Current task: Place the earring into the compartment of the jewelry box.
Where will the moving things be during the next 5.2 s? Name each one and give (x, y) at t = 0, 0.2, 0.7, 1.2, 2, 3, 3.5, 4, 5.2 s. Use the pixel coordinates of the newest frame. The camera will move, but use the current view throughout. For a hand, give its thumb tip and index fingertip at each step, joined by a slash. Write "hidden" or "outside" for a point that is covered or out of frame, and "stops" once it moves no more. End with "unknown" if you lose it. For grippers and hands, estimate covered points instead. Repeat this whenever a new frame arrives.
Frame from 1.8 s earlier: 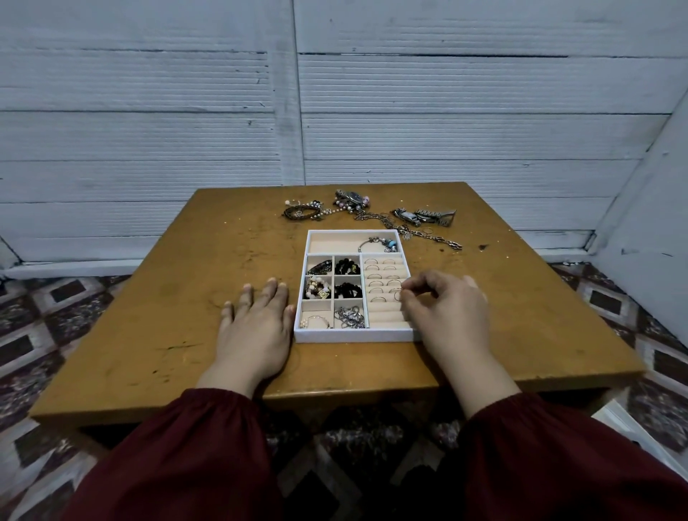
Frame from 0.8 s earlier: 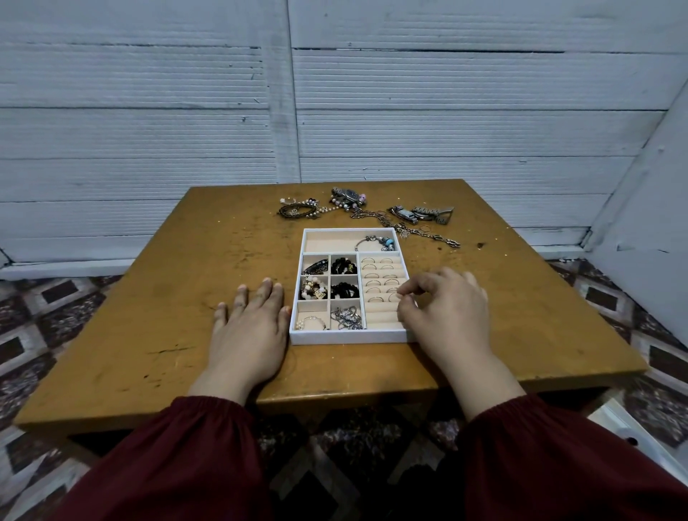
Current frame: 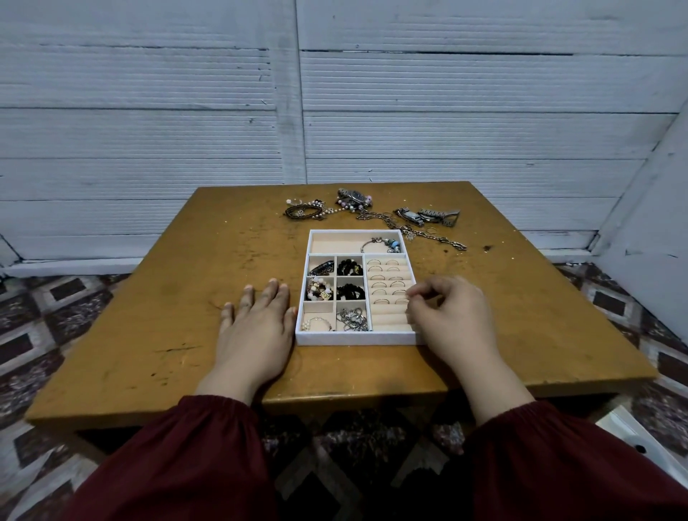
brown beaded bracelet: (302, 213) (302, 213) (302, 213) (302, 213) (302, 213) (303, 208) (296, 201) (260, 191) (260, 194)
left hand: (291, 302)/(284, 275) (290, 301)/(283, 275) (290, 302)/(282, 274) (290, 302)/(283, 276) (284, 276)/(289, 272) (292, 213)/(296, 202) (285, 192)/(287, 193) (245, 175)/(248, 174) (246, 179)/(250, 179)
right hand: (414, 296)/(407, 296) (406, 290)/(409, 292) (403, 289)/(408, 292) (403, 289)/(408, 293) (387, 247)/(392, 253) (334, 199)/(331, 199) (333, 191)/(327, 191) (323, 200)/(319, 201) (295, 183)/(297, 186)

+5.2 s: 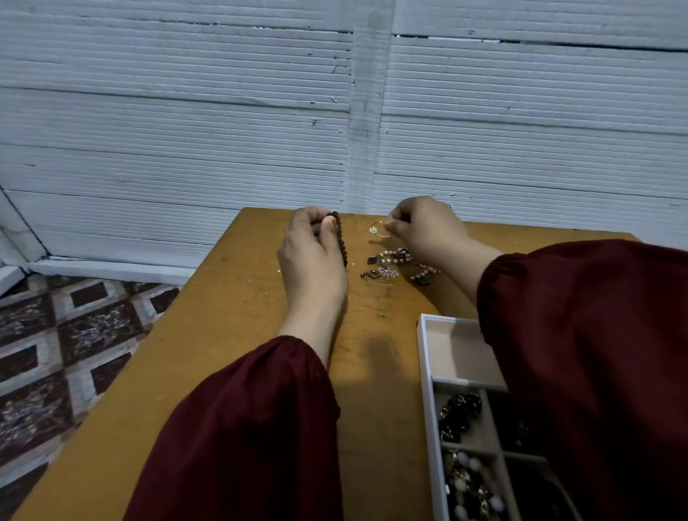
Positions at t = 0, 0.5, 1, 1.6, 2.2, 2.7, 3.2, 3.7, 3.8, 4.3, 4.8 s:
brown beaded bracelet: (341, 240) (354, 252) (433, 373) outside outside outside outside hidden hidden outside outside
thin bracelet with white flower charm: (378, 229) (416, 237) (494, 309) outside outside outside outside stops
left hand: (321, 215)/(326, 213) (335, 226)/(341, 220) (385, 307)/(405, 298) (438, 516)/outside (354, 471)/(368, 456) (351, 470)/(372, 465) (386, 478)/(409, 474) outside outside (532, 511)/outside outside
right hand: (386, 220)/(389, 225) (427, 230)/(432, 243) (517, 294)/(520, 306) outside outside outside (642, 499)/(640, 494) outside/(665, 435) outside/(666, 429) stops

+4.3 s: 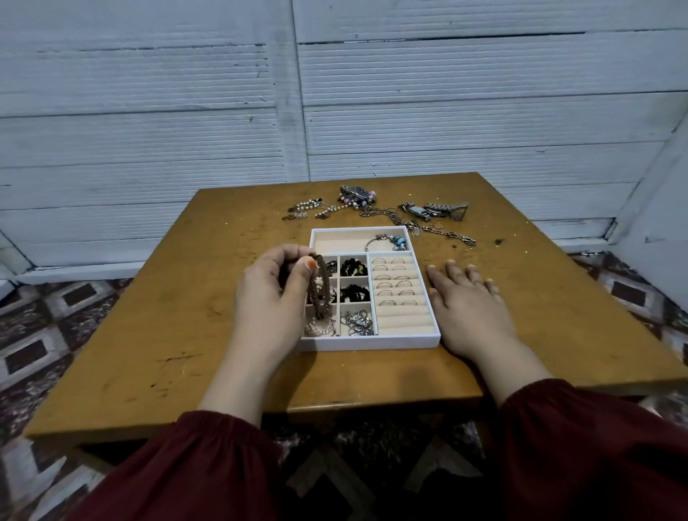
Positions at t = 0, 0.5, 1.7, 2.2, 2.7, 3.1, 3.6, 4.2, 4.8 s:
brown beaded bracelet: (319, 287) (316, 306) (327, 308) (323, 310) (321, 311) (320, 313) (322, 321) stops
left hand: (305, 257)/(316, 254) (301, 280)/(309, 277) (319, 303)/(321, 302) (312, 285)/(350, 276) (317, 291)/(328, 287) (325, 291)/(327, 286) (325, 307)/(326, 292) (320, 313)/(332, 303) (313, 310)/(316, 305)

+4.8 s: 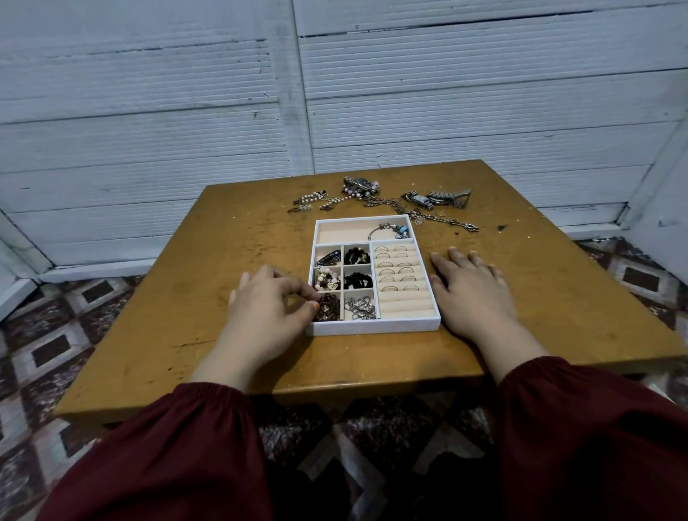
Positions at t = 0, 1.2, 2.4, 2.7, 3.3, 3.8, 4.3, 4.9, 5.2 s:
brown beaded bracelet: (327, 307) hidden hidden hidden hidden hidden (344, 322) stops
thin metal ring: hidden hidden hidden (404, 201) hidden hidden (409, 185) (393, 267) (397, 290)
thin dark metal ring: hidden hidden hidden hidden (446, 193) (446, 194) (449, 188) (414, 264) (415, 285)
left hand: (318, 296)/(320, 292) (408, 230)/(418, 220) (405, 191)/(411, 195) (396, 186)/(403, 188) (410, 197)/(406, 194) (411, 193)/(410, 194) (408, 181)/(408, 182) (388, 261)/(395, 254) (395, 283)/(394, 272)
right hand: (430, 272)/(433, 248) (442, 247)/(439, 247) (439, 205)/(443, 204) (440, 206)/(445, 204) (451, 187)/(451, 188) (451, 189)/(452, 190) (452, 187)/(455, 188) (420, 260)/(422, 257) (419, 282)/(420, 279)

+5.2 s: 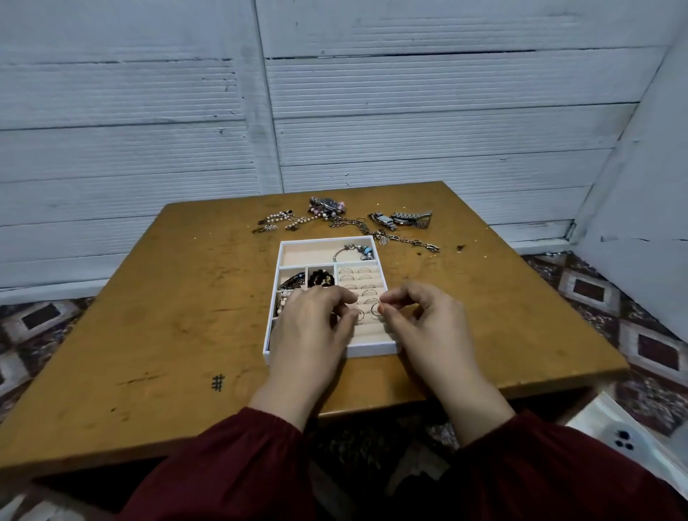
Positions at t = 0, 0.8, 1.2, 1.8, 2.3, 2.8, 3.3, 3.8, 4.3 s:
left hand: (357, 307)/(356, 297) (353, 316)/(355, 313) (348, 320)/(357, 318) (327, 298)/(335, 290) (326, 297)/(334, 290) (326, 297)/(335, 291) (321, 293)/(331, 288) (298, 258)/(308, 252) (277, 209)/(285, 206)
right hand: (381, 306)/(382, 302) (387, 307)/(384, 303) (386, 309)/(383, 305) (379, 310)/(376, 306) (385, 314)/(375, 312) (383, 315)/(374, 313) (391, 299)/(384, 291) (378, 264)/(370, 258) (347, 194)/(340, 194)

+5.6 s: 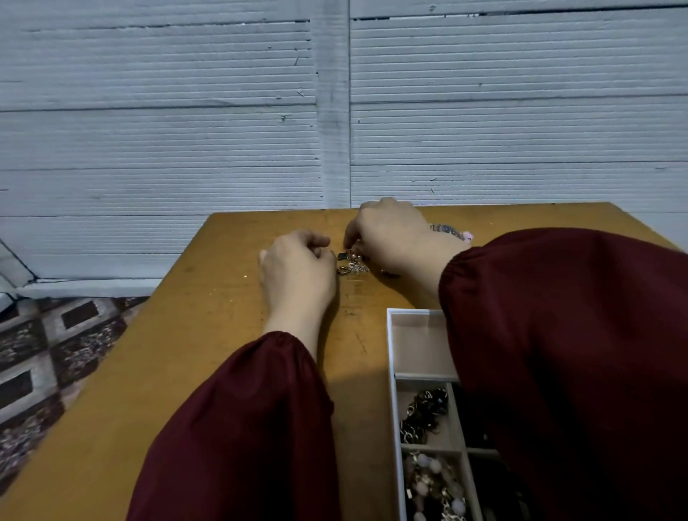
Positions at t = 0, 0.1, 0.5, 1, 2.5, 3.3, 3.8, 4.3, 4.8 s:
pearl bracelet with black clover charm: (349, 256) (351, 256) (367, 234) (409, 199) (473, 226) outside hidden hidden outside
pearl bracelet with silver chain: (404, 260) (404, 260) (404, 260) (404, 260) (413, 257) (472, 290) (530, 442) outside outside
left hand: (318, 247)/(329, 237) (315, 247)/(328, 238) (315, 247)/(327, 239) (342, 244)/(351, 233) (394, 230)/(392, 238) (449, 172)/(461, 179) (525, 333)/(495, 288) (577, 479)/(544, 422) (576, 462)/(562, 432)
right hand: (350, 237)/(340, 237) (350, 238)/(344, 237) (363, 205)/(363, 206) (405, 141)/(400, 148) (479, 163)/(480, 166) outside unknown

